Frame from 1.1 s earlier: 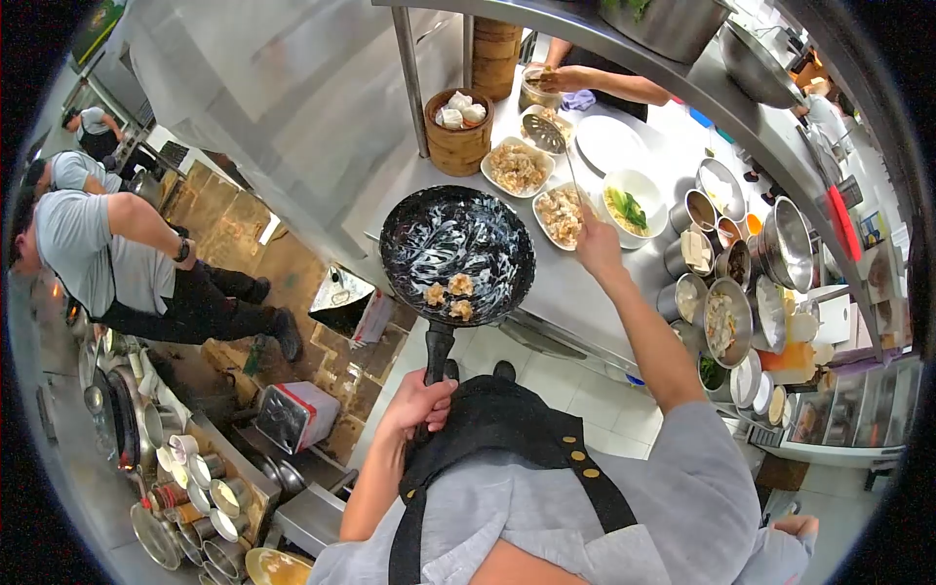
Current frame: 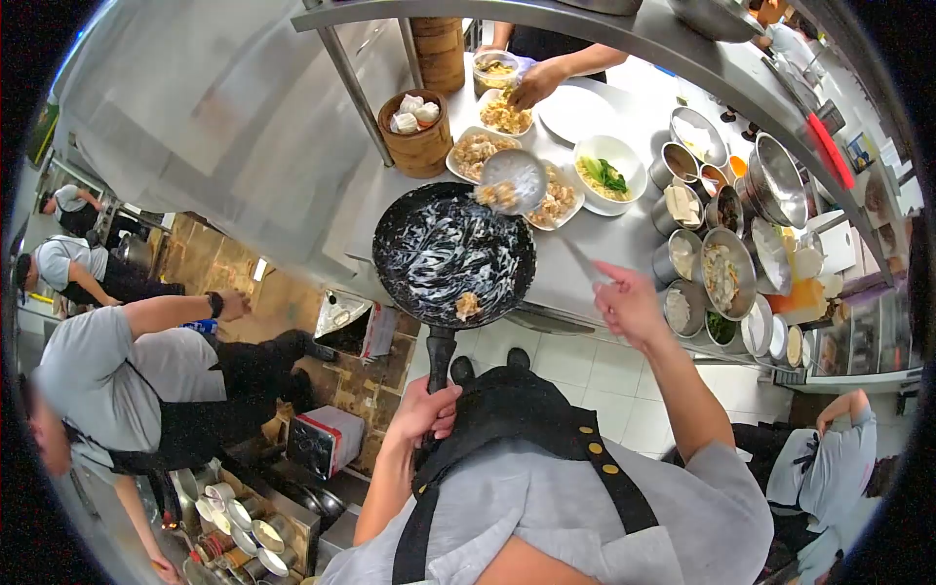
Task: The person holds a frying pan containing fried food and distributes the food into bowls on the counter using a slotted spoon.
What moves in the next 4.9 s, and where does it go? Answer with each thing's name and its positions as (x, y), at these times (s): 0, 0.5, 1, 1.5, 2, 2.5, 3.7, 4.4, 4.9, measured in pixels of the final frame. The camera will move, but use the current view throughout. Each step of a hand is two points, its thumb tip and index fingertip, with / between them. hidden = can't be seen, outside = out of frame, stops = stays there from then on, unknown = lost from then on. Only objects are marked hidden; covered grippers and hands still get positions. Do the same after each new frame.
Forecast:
black frying pan: (453, 256) (439, 260) (439, 257) (431, 257) (424, 250) (438, 269) (359, 310) (312, 442) (312, 439)
metal slotted spoon: (524, 196) (577, 180) (569, 178) (579, 166) (460, 273) (432, 286) (338, 313) (299, 430) (311, 435)
fried food piece: (467, 306) (455, 308) (456, 306) (449, 307) (441, 301) (416, 282) hidden hidden hidden
left hand: (461, 385)/(448, 389) (454, 387)/(443, 394) (458, 382)/(447, 389) (453, 381)/(441, 389) (447, 372)/(437, 380) (456, 390)/(443, 401) (432, 406)/(426, 416) (357, 427)/(361, 431) (391, 431)/(381, 444)
right hand: (596, 284)/(591, 261) (616, 246)/(613, 231) (614, 246)/(614, 222) (625, 232)/(623, 213) (586, 309)/(567, 286) (564, 321)/(548, 302) (501, 316)/(484, 295) (354, 396)/(347, 391) (342, 421)/(335, 414)

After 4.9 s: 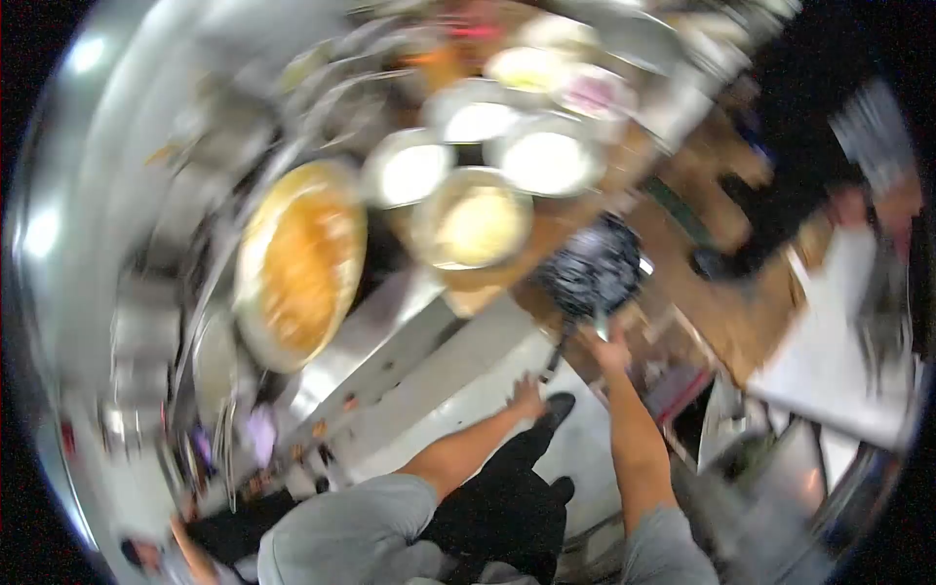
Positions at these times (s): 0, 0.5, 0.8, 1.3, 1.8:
metal slotted spoon: (600, 285) (572, 271) hidden hidden hidden
left hand: (547, 403)/(538, 370) (433, 561)/(432, 552) outside/(423, 578) (425, 576)/(436, 572) (418, 538)/(425, 550)
right hand: (595, 331)/(606, 319) (580, 466)/(583, 434) (397, 489)/(400, 441) (400, 526)/(406, 495) (318, 436)/(322, 433)

